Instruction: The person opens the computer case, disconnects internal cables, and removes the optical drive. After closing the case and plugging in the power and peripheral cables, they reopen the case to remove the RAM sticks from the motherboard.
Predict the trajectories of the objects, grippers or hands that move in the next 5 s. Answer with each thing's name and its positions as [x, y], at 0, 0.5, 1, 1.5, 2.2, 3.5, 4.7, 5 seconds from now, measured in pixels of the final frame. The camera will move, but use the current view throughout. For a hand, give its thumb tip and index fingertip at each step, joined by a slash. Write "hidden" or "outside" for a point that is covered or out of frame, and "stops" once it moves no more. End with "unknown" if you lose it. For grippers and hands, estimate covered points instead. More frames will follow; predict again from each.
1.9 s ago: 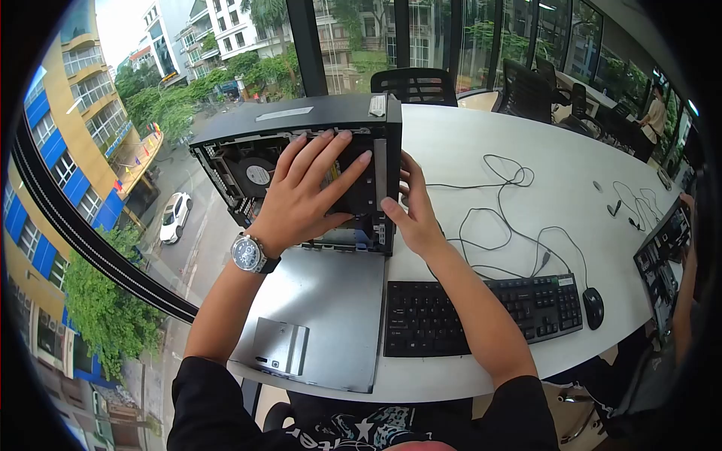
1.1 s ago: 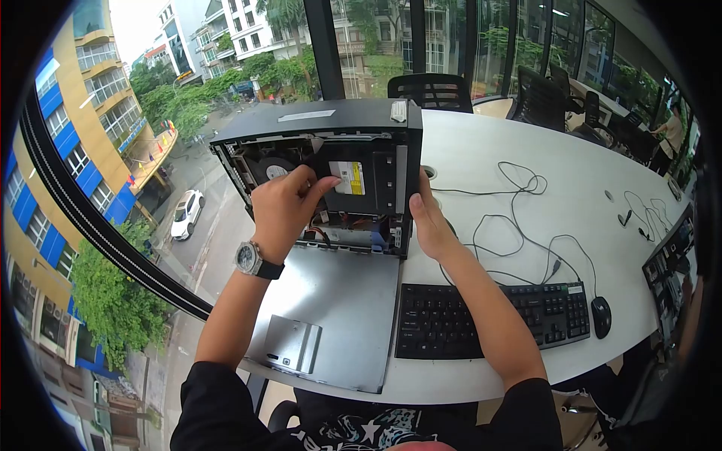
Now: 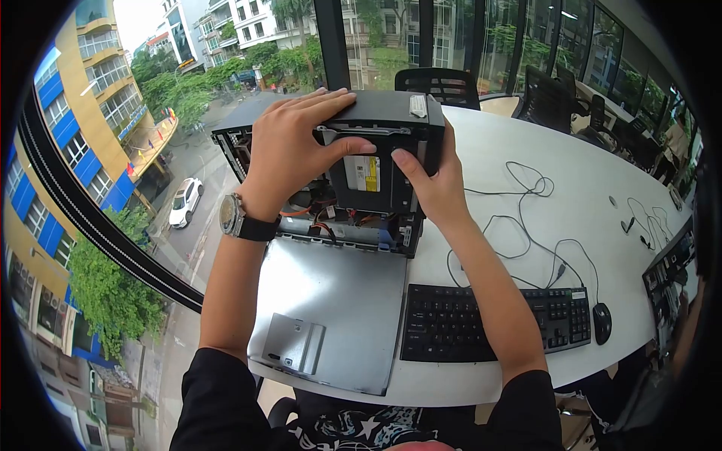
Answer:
left hand: [364, 148]/[350, 95] [341, 174]/[315, 173] [353, 162]/[323, 175] [338, 180]/[307, 175] [335, 179]/[304, 163] [338, 177]/[308, 175] [246, 168]/[272, 160] [246, 170]/[277, 164]
right hand: [393, 152]/[429, 110] [442, 177]/[417, 146] [453, 166]/[409, 151] [406, 172]/[428, 129] [415, 170]/[429, 130] [414, 183]/[430, 133] [311, 237]/[312, 221] [305, 211]/[304, 202]

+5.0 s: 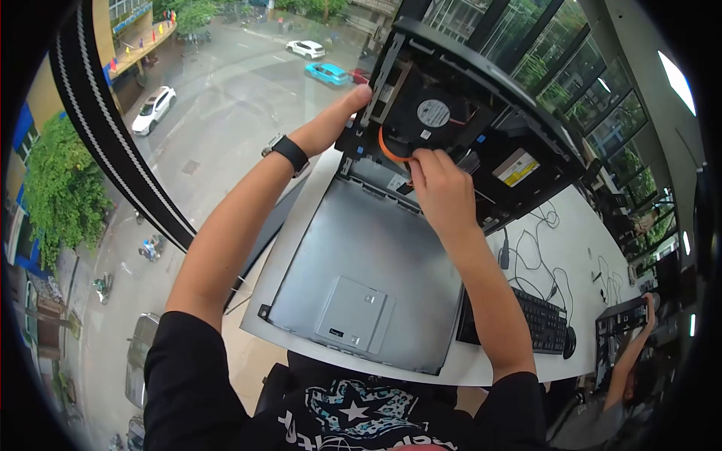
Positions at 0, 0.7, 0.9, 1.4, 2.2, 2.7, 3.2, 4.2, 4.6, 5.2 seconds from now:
black desktop computer case: [459, 126] [453, 131] [452, 130] [453, 131] [456, 129] [452, 137] [452, 137] [457, 136] [460, 137] [442, 138]
metal case side panel: [363, 274] [363, 274] [363, 274] [363, 274] [363, 274] [365, 279] [386, 261] [453, 155] [456, 153] [443, 154]
orange SATA cable: [388, 152] [378, 133] [380, 131] [385, 131] [383, 140] [383, 140] [383, 140] hidden hidden hidden
left hand: [366, 87]/[379, 97] [357, 80]/[385, 113] [355, 80]/[383, 112] [355, 82]/[385, 112] [343, 119]/[338, 117] [284, 354]/[296, 326] [294, 297]/[279, 169] [491, 35]/[470, 48] [497, 37]/[474, 58] [492, 103]/[489, 54]
right hand: [414, 165]/[419, 155] [394, 139]/[391, 127] [394, 136]/[391, 127] [398, 136]/[392, 123] [432, 359]/[437, 334] [424, 379]/[430, 368] [517, 332]/[518, 330] [528, 85]/[538, 103] [530, 80]/[541, 110] [448, 205]/[465, 168]

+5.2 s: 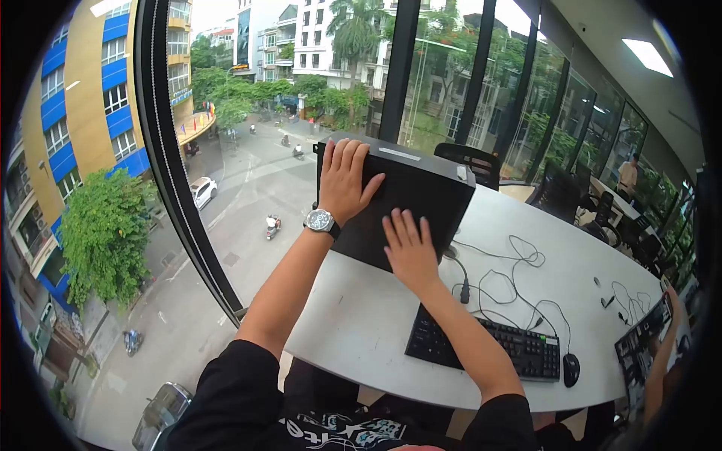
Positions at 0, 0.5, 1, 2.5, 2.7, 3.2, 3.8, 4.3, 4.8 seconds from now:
black desktop computer case: [389, 207] [392, 209] [388, 209] [391, 209] [396, 216] [394, 211] [403, 240] [376, 227] [368, 227]
metal case side panel: [384, 216] [388, 221] [386, 219] [358, 217] [359, 223] [361, 222] hidden hidden hidden
left hand: [379, 173]/[366, 145] [371, 176]/[366, 148] [374, 175]/[371, 146] [412, 279]/[392, 201] [412, 274]/[392, 204] [406, 267]/[391, 199] [372, 277]/[373, 210] [393, 280]/[320, 235] [347, 252]/[303, 228]
right hand: [387, 250]/[388, 220] [436, 283]/[439, 277] [464, 207]/[443, 200] [436, 271]/[416, 262] [453, 203]/[435, 201] [437, 229]/[419, 228] [432, 189]/[413, 189] [442, 192]/[423, 201] [435, 198]/[423, 200]

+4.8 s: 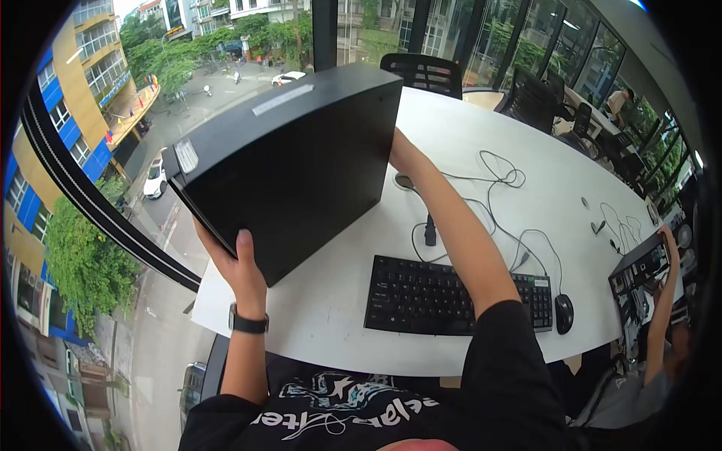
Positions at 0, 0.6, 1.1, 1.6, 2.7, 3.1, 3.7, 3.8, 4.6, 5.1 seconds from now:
black desktop computer case: [299, 169] [327, 150] [317, 149] [307, 139] [311, 138] [317, 138] [319, 145] [313, 142] [291, 144] [295, 145]
black power cable: [430, 233] [430, 233] [423, 232] [417, 206] [408, 209] stops
black USB cable: [523, 258] [523, 258] [523, 258] [523, 258] [521, 259] [520, 259] [552, 154] [458, 169] [419, 182] [423, 182]
left hand: [247, 229]/[201, 207] [232, 160]/[242, 144] [223, 152]/[236, 140] [213, 151]/[226, 139] [216, 146]/[230, 136] [224, 148]/[242, 139] [223, 150]/[240, 143] [221, 152]/[236, 143] [203, 157]/[220, 145] [203, 157]/[219, 144]
right hand: [372, 120]/[360, 123] [420, 154]/[402, 155] [436, 224]/[422, 221] [430, 215]/[431, 207] [472, 209]/[478, 205] [519, 255]/[531, 263] [559, 157]/[542, 161] [474, 171]/[470, 173] [435, 184]/[438, 186] [436, 188]/[442, 181]

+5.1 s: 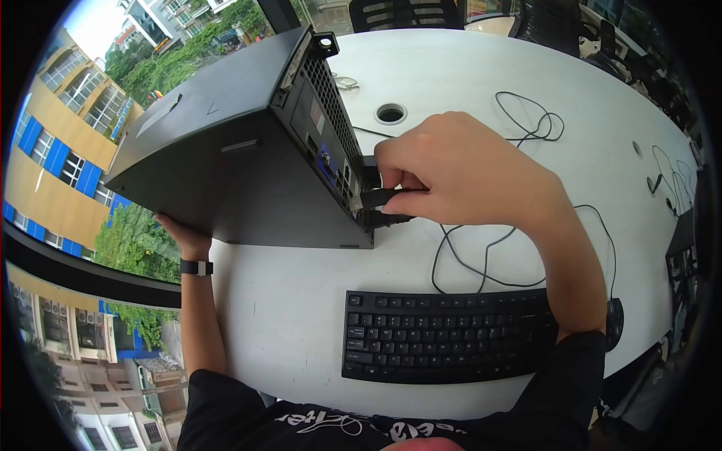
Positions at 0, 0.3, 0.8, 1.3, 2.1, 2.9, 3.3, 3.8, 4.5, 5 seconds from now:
left hand: [149, 216]/[169, 185] [150, 215]/[171, 186] [150, 214]/[171, 185] [155, 214]/[172, 183] [163, 207]/[181, 181] stops
right hand: [398, 206]/[409, 189] [397, 186]/[402, 180] [383, 174]/[410, 155] [326, 144]/[324, 137] [364, 160]/[384, 187] [385, 184]/[378, 174] [377, 194]/[381, 185] [366, 193]/[388, 165] [360, 192]/[393, 152] [372, 214]/[392, 193]

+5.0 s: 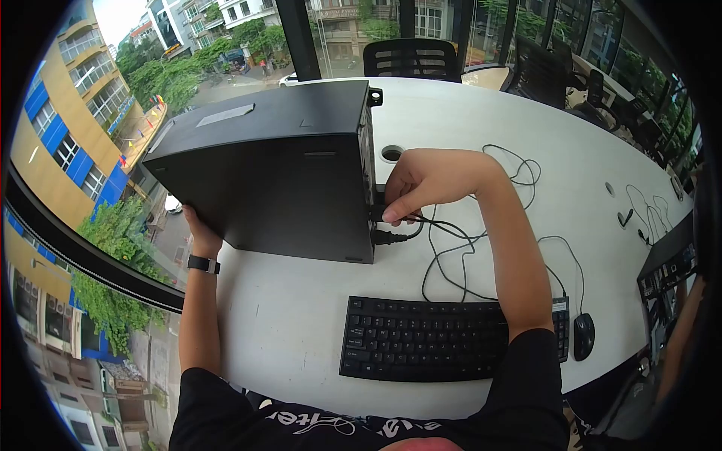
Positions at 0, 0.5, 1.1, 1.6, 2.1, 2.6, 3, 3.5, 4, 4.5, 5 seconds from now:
black desktop computer case: [273, 175] [274, 176] [285, 181] [243, 191] [254, 197] [251, 199] [252, 212] [238, 244] [243, 242] [252, 275] [278, 270]
black USB cable: [389, 210] [382, 212] [360, 235] [336, 254] [336, 254] [336, 254] [336, 254] hidden hidden hidden hidden
left hand: [181, 204]/[199, 182] [180, 203]/[198, 183] [183, 201]/[207, 181] [187, 198]/[208, 170] [186, 198]/[210, 174] [190, 227]/[195, 196] [185, 237]/[190, 207] [205, 304]/[186, 275] [228, 331]/[228, 301] [270, 372]/[257, 346] [292, 372]/[252, 338]
right hand: [388, 223]/[399, 213] [381, 220]/[395, 230] [367, 236]/[386, 244] [326, 123]/[372, 67] [338, 111]/[362, 73] [331, 100]/[384, 73] [269, 266]/[334, 222] [278, 252]/[337, 219] [287, 240]/[336, 230] [311, 248]/[309, 221] [315, 234]/[290, 227]

